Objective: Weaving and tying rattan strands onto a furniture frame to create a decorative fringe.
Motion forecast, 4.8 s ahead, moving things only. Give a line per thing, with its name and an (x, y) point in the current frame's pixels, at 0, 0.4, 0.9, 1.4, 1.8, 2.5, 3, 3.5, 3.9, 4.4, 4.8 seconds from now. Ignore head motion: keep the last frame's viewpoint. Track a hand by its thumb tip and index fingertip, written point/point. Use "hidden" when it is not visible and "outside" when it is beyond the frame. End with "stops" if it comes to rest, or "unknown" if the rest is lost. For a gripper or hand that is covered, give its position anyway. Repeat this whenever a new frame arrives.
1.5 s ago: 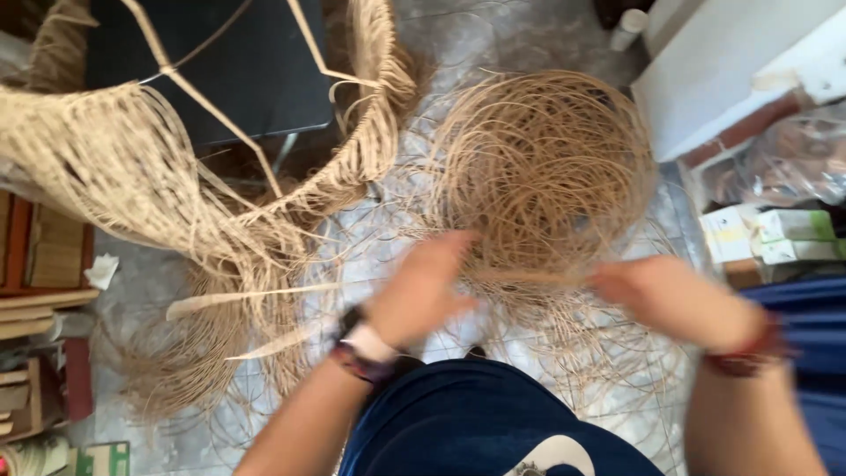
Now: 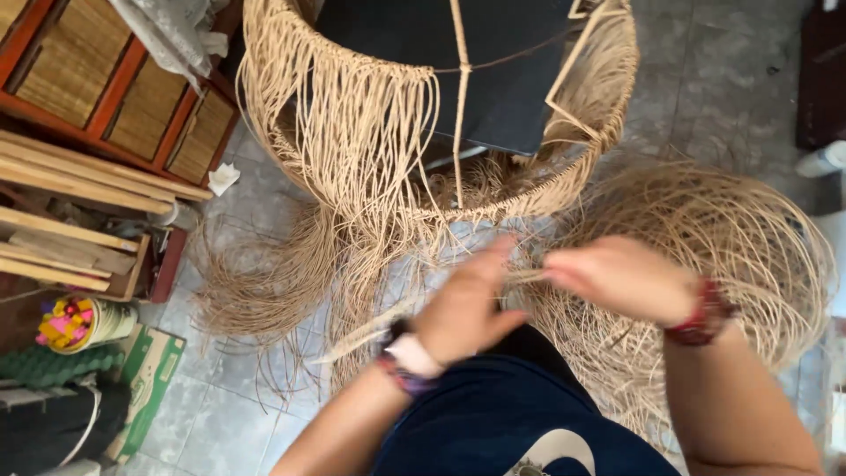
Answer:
small bunch of rattan strands: (518, 276) (526, 210) (622, 147) (685, 160) (693, 175) (690, 169) (733, 129) (724, 159) (728, 148) (582, 165) (504, 177)
left hand: (512, 307)/(505, 240) (455, 251)/(446, 243) (590, 152)/(598, 152) (627, 124)/(631, 142) (656, 125)/(655, 146) (642, 122)/(642, 138) (650, 113)/(650, 127) (675, 125)/(672, 141) (664, 142)/(661, 150) (544, 160)/(543, 168) (473, 198)/(474, 205)
right hand: (561, 276)/(575, 289) (623, 193)/(644, 205) (681, 129)/(629, 183) (753, 207)/(743, 218) (816, 244)/(806, 255) (835, 228)/(830, 237) (772, 225)/(759, 229) (732, 228)/(723, 213) (770, 190)/(795, 138) (628, 168)/(629, 178) (555, 163)/(540, 165)

